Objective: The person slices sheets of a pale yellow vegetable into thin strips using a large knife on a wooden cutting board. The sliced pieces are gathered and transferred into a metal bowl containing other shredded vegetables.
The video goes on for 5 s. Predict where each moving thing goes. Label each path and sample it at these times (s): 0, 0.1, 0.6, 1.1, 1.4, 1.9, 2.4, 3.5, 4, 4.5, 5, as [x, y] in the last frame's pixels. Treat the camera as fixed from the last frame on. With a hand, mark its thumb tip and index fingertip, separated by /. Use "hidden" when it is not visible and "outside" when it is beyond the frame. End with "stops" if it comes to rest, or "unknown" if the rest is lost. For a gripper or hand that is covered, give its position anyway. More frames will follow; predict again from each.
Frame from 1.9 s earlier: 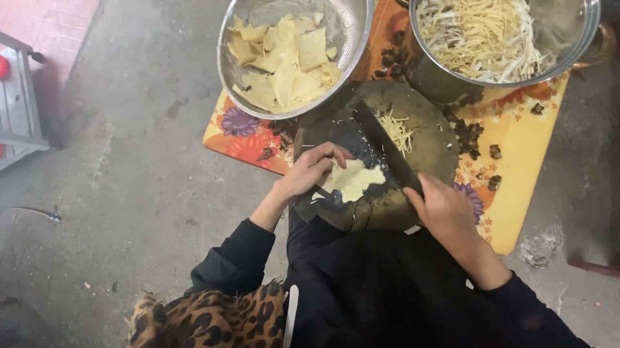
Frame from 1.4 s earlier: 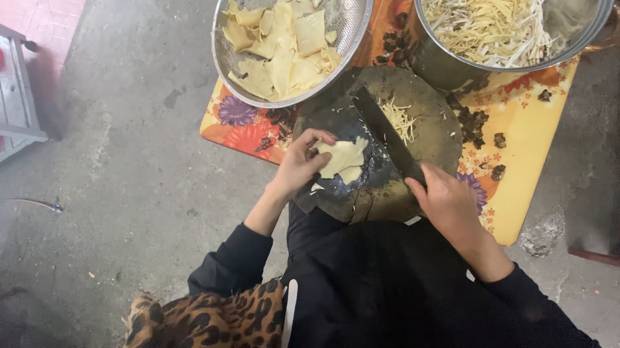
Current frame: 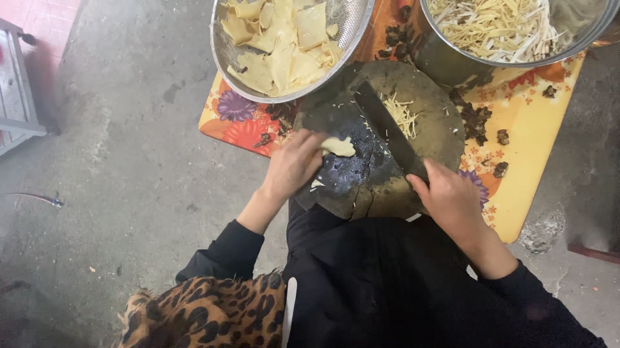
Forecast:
large dark knife: [391, 134] [392, 135] [391, 134] [391, 135] [391, 135] [391, 135] [392, 135] [392, 137] [384, 161] [370, 145] [366, 143]
small pale yellow vegetable sheet: [333, 147] [325, 137] [317, 162] [317, 161] [317, 162] [321, 160] [318, 156] [350, 148] [354, 143] stops
left hand: [321, 153]/[327, 137] [312, 146]/[319, 131] [312, 187]/[318, 179] [314, 176]/[318, 173] [314, 178]/[315, 174] [317, 172]/[318, 169] [311, 165]/[311, 159] [352, 162]/[351, 159] [351, 159]/[356, 154] [352, 161]/[355, 159] [349, 164]/[358, 155]
right hand: [409, 177]/[425, 161] [409, 178]/[425, 163] [409, 179]/[426, 162] [410, 177]/[427, 162] [409, 178]/[427, 163] [408, 179]/[425, 164] [408, 179]/[425, 165] [406, 179]/[421, 162] [412, 197]/[419, 197] [400, 178]/[401, 174] [393, 176]/[392, 169]

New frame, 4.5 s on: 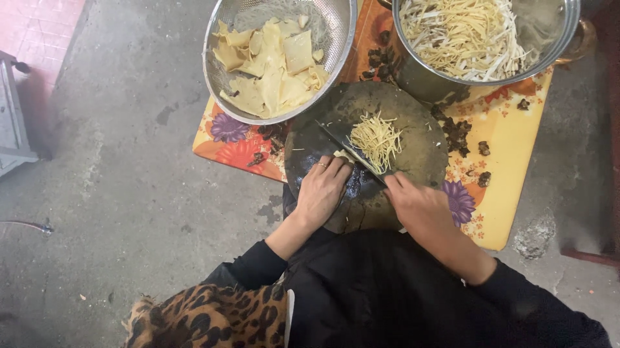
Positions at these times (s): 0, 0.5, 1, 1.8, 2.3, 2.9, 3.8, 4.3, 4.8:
large dark knife: [359, 160] [356, 159] [351, 159] [354, 172] [353, 173] [347, 168] [351, 176] stops
small pale yellow vegetable sheet: [343, 158] [341, 158] [339, 159] [339, 164] [338, 164] [337, 164] [335, 169] stops
right hand: [389, 192]/[391, 187] [383, 190]/[382, 183] [380, 190]/[383, 185] [387, 200]/[391, 199] [385, 199]/[389, 199] [377, 197]/[380, 194] [379, 204]/[384, 202] stops

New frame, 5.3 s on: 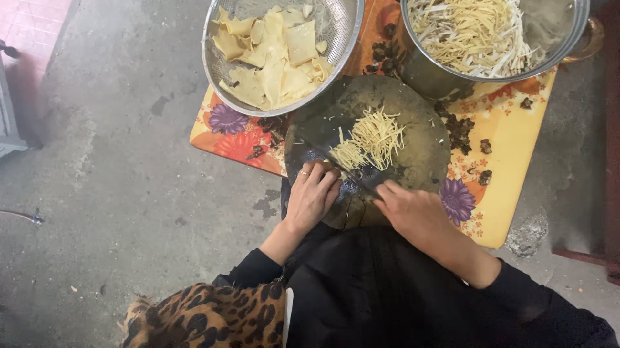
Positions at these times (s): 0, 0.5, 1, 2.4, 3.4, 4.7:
large dark knife: [351, 174] [350, 175] [346, 172] [339, 175] [339, 177] [342, 189]
small pale yellow vegetable sheet: [335, 169] [335, 171] [334, 171] [327, 174] [327, 181] [325, 187]
left hand: [338, 178]/[338, 176] [336, 180]/[337, 177] [336, 180]/[336, 179] [334, 185]/[333, 184] [334, 191]/[330, 192] [328, 193]/[329, 193]
right hand: [377, 199]/[378, 192] [376, 203]/[380, 193] [374, 201]/[380, 193] [365, 202]/[368, 189] [367, 205]/[368, 194] [371, 217]/[372, 203]

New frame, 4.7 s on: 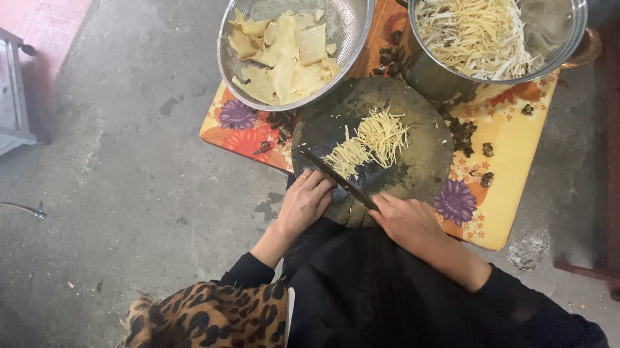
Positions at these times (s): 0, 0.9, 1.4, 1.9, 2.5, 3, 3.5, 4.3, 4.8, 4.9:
large dark knife: [345, 186] [346, 189] [341, 188] [376, 149] [385, 144] stops
bunch of pale yellow vegetable sheets: [246, 37] [246, 37] [246, 37] [246, 37] [246, 37] [249, 38] [251, 39] [257, 41] [269, 20] [280, 21]
pile of thin yellow vegetable strips: [381, 135] [381, 135] [381, 135] [384, 130] [396, 126] stops
left hand: [331, 187]/[332, 188] [327, 189]/[323, 191] [314, 189]/[314, 184] [274, 118]/[274, 112] [298, 67]/[305, 58] [290, 26]/[294, 21] [267, 51]/[263, 33] [252, 24]/[250, 22] [263, 7]/[263, 7] [269, 15]/[271, 10]
right hand: [372, 213]/[374, 200] [373, 215]/[374, 200] [368, 214]/[370, 196] [398, 185]/[404, 171] [405, 180]/[410, 168] [404, 180]/[412, 168] stops

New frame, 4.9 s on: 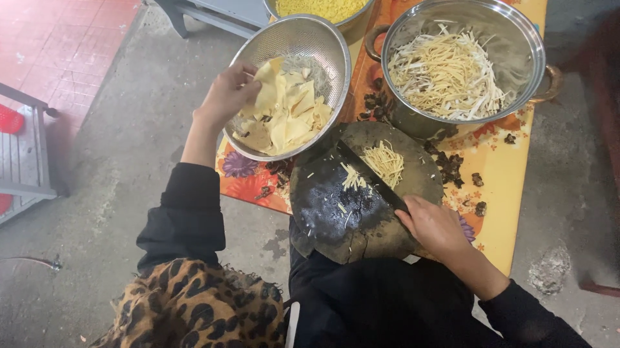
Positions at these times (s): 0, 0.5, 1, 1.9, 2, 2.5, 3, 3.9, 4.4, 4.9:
large dark knife: [376, 180] [376, 181] [376, 180] [372, 188] [372, 189] [362, 197] [364, 199] [365, 200] [365, 201] [359, 215]
bunch of pale yellow vegetable sheets: [265, 87] [249, 101] [248, 94] [295, 197] [308, 206] [296, 217] [307, 226] [320, 215] [330, 217] [327, 218]
pile of thin yellow vegetable strips: [384, 162] [384, 162] [384, 162] [382, 166] [382, 167] [377, 169] stops
left hand: [256, 83]/[258, 78] [241, 100]/[233, 84] [240, 86]/[238, 80] [282, 180]/[285, 180] [291, 187]/[294, 189] [285, 202]/[284, 203] [310, 207]/[301, 205] [313, 207]/[312, 193] [335, 229]/[338, 223] [328, 227]/[329, 222]
right hand: [397, 214]/[407, 203] [398, 213]/[403, 200] [398, 213]/[404, 200] [390, 221]/[401, 214] [388, 222]/[399, 213] [385, 230]/[393, 214] [386, 234]/[394, 218] [388, 230]/[395, 214] [387, 234]/[394, 216] [383, 246]/[389, 231]

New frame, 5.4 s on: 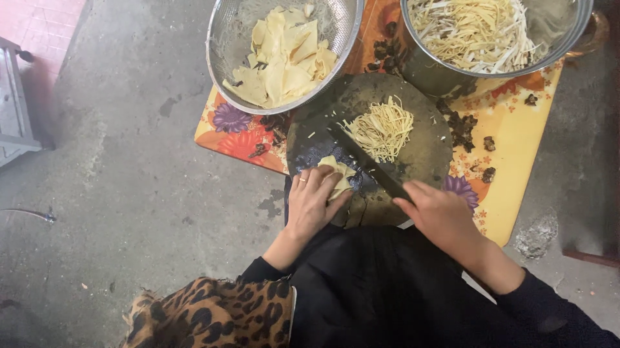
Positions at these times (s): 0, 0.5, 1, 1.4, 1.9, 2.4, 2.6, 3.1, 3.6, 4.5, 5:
large dark knife: [373, 168] [367, 184] [352, 166] [347, 165] [347, 166] [346, 166] [351, 166] [350, 163] [348, 164] [343, 167] [337, 169]
left hand: [348, 191]/[341, 178] [342, 176]/[336, 176] [342, 174]/[338, 173] [342, 175]/[340, 172] [341, 176]/[338, 172] [341, 176]/[337, 175] [340, 176]/[339, 173] [340, 176]/[338, 172] [339, 178]/[338, 174] [338, 180]/[338, 178] [336, 181]/[337, 179]
right hand: [395, 202]/[401, 188] [408, 208]/[412, 209] [391, 189]/[396, 195] [385, 188]/[390, 191] [386, 187]/[392, 190] [383, 188]/[389, 192] [389, 189]/[396, 191] [386, 188]/[394, 189] [380, 190]/[388, 190] [370, 188]/[376, 187] [365, 189]/[372, 188]

